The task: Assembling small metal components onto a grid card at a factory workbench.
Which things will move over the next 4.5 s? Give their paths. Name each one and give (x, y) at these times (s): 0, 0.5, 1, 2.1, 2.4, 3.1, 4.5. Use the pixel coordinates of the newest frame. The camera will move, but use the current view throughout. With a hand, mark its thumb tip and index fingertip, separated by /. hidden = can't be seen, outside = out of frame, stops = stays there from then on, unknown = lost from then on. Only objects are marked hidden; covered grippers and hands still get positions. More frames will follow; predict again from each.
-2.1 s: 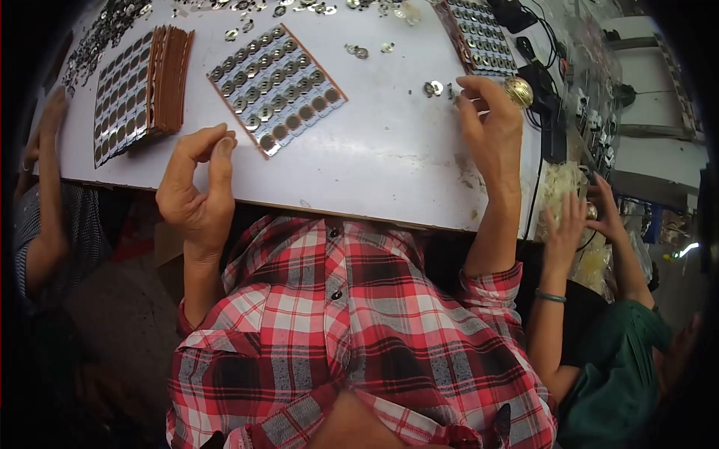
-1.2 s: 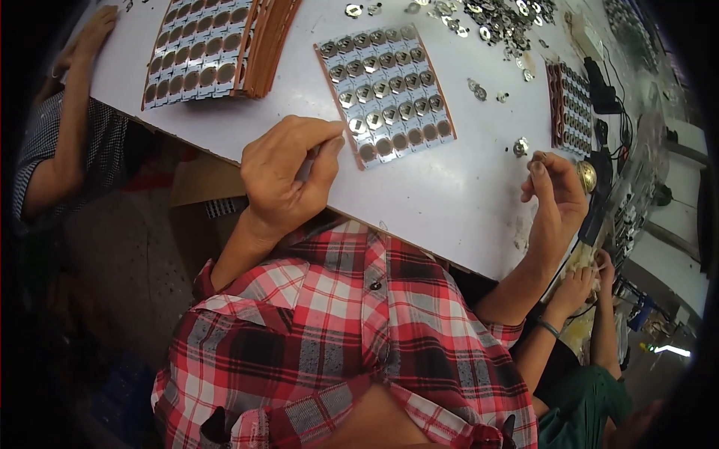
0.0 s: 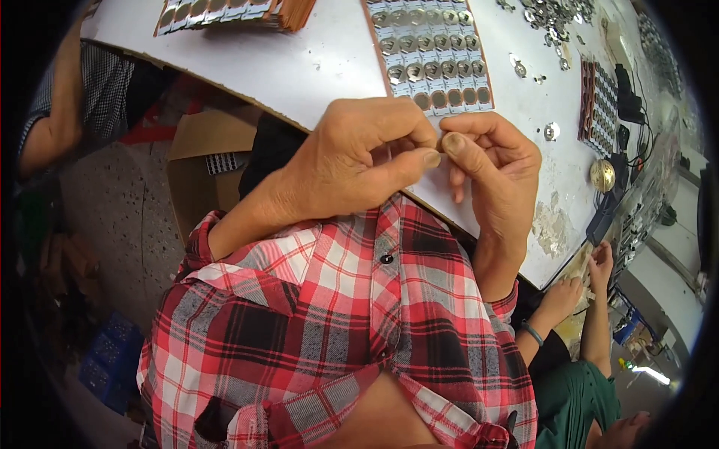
small round metal clip: (439, 144) (412, 108) stops
small round metal clip: (552, 131) (552, 131) (552, 131) (547, 137) (557, 139) hidden (517, 141)
left hand: (424, 159)/(421, 154) (393, 71)/(415, 53) (389, 87)/(417, 64) (397, 98)/(418, 79) (398, 90)/(418, 69) unknown
right hand: (449, 140)/(444, 118) (424, 113)/(429, 98) (429, 112)/(428, 99) (552, 144)/(554, 141) (559, 141)/(558, 136) (559, 143)/(562, 130) (517, 135)/(525, 122)

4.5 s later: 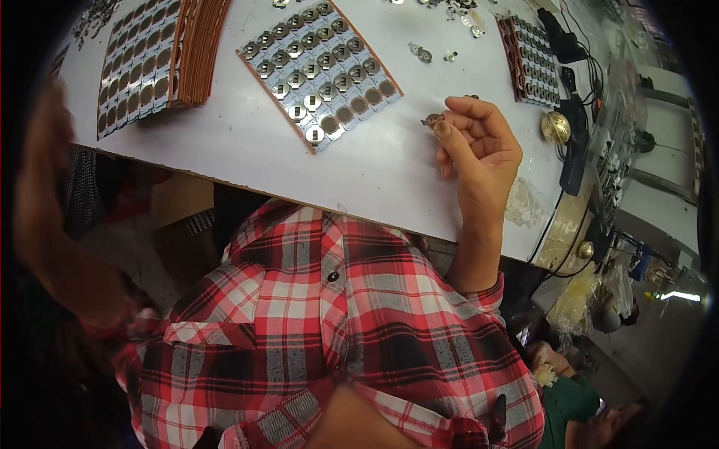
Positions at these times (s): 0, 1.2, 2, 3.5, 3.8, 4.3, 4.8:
small round metal clip: (433, 120) (319, 135) (320, 146) (314, 134) stops
small round metal clip: (461, 95) (461, 95) (461, 95) (451, 87) (441, 91) (369, 99) (338, 106)
right hand: (429, 116)/(434, 97) (345, 128)/(338, 118) (341, 136)/(337, 130) (455, 90)/(454, 85) (446, 93)/(450, 84) (388, 98)/(392, 93) (363, 95)/(362, 83)

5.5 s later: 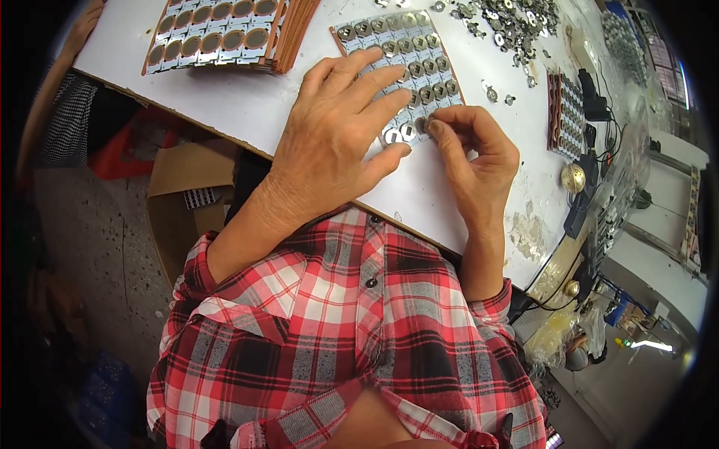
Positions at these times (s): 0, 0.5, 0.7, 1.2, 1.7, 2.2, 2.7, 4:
small round metal clip: (505, 163) (505, 163) (505, 163) (505, 163) (498, 165) (454, 117) (434, 125) hidden
left hand: (389, 143)/(406, 96) (389, 146)/(406, 97) (387, 145)/(406, 96) (381, 141)/(400, 95) (379, 141)/(397, 95) (385, 142)/(403, 94) (388, 143)/(404, 95) (406, 149)/(409, 98)
right hand: (432, 126)/(434, 117) (428, 131)/(429, 123) (423, 130)/(423, 120) (514, 159)/(514, 148) (498, 168)/(498, 164) (456, 129)/(451, 115) (442, 122)/(435, 115) (461, 122)/(459, 115)

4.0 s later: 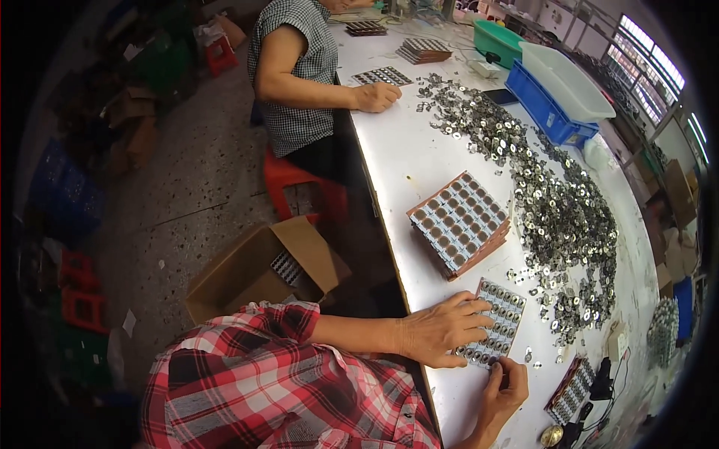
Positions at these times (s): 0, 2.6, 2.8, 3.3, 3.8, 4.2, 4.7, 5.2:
small round metal clip: hidden (522, 353) (518, 369) (509, 365) (512, 367) (497, 365) (502, 365) (496, 359)
small round metal clip: hidden (524, 352) (508, 361) (511, 351) stops
left hand: (461, 361)/(484, 335) (455, 342)/(477, 332) (452, 338)/(471, 328) (452, 336)/(471, 328) (470, 363)/(490, 356) (489, 368)/(501, 363) (493, 370)/(496, 363) (471, 346)/(503, 328)
right hand: (499, 367)/(501, 361) (525, 362)/(528, 359) (521, 369)/(521, 367) (506, 367)/(513, 363) (521, 365)/(513, 364) (505, 366)/(497, 364) (508, 367)/(509, 358) (500, 359)/(506, 354)

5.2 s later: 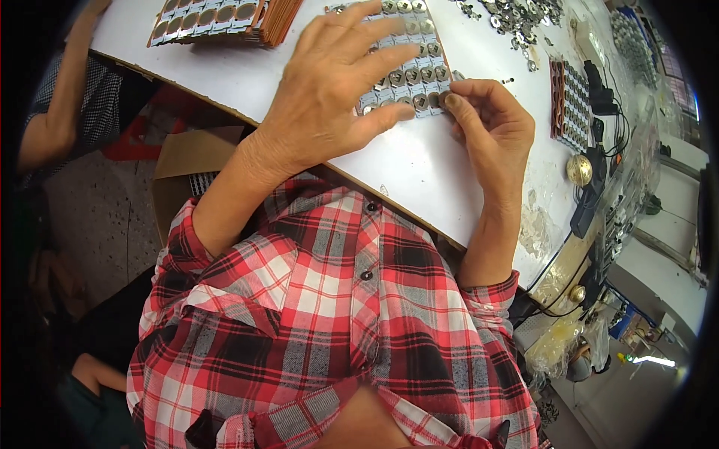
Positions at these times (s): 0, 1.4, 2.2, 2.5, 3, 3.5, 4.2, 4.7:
grid card with metal clips: (390, 61) (390, 61) (390, 61) (390, 61) (390, 61) (390, 65) (382, 89) (400, 105)
small round metal clip: (373, 116) (373, 116) (373, 116) (373, 116) (373, 116) (369, 120) (377, 156) (401, 168)
small round metal clip: (388, 109) (388, 109) (388, 109) (388, 109) (388, 109) (386, 117) (394, 148) (417, 160)
small round metal clip: (404, 103) (404, 103) (404, 103) (404, 103) (404, 103) (403, 113) (409, 141) (432, 152)
small round metal clip: (420, 102) (420, 102) (420, 102) (420, 102) (420, 102) (418, 111) (422, 133) (443, 142)
small round metal clip: (445, 99) (435, 105) (435, 105) (435, 105) (435, 105) (433, 109) (446, 122) (457, 134)
small round metal clip: (458, 76) (472, 81) (455, 99) (452, 102) (450, 106) (448, 106) hidden hidden
left hand: (394, 101)/(418, 50) (398, 115)/(416, 68) unknown
right hand: (451, 96)/(454, 85) (473, 93)/(475, 88) (467, 107)/(463, 93) (460, 100)/(458, 87) (456, 106)/(457, 96) (457, 102)/(463, 84) (375, 153)/(443, 70) (401, 155)/(473, 74)

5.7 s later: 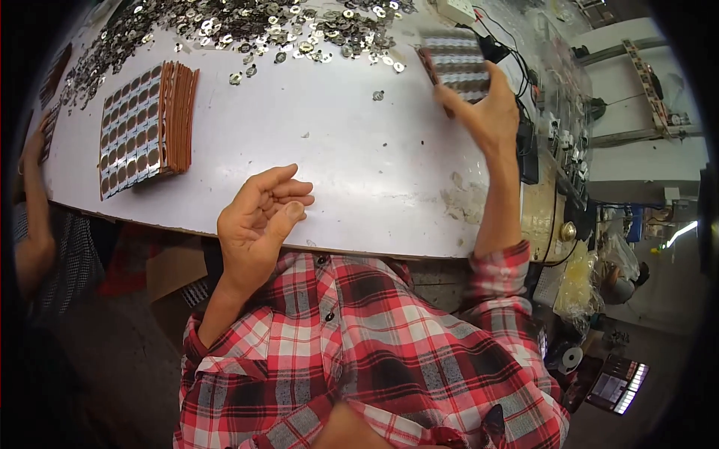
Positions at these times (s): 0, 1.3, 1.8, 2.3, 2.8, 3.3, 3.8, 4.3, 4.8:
grid card with bare brown pads: (131, 129) (85, 161) (341, 180) (347, 178) stops
small round metal clip: (379, 95) (380, 95) (391, 88) (309, 163) (299, 176) (300, 152) (292, 161) (292, 150) (293, 151)
left hand: (293, 204)/(293, 167) (52, 214)/(56, 197) (306, 234)/(304, 226) (307, 179)/(307, 174) (312, 184)/(309, 185) (351, 243)/(332, 202) (361, 249)/(332, 204) (356, 245)/(330, 200) (359, 242)/(334, 200)
right hand: (438, 91)/(482, 65) (391, 96)/(387, 85) (396, 88)/(398, 85) (322, 149)/(315, 139) (318, 165)/(306, 159) (307, 141)/(301, 139) (309, 148)/(297, 148) (307, 144)/(300, 148) (307, 145)/(301, 139)

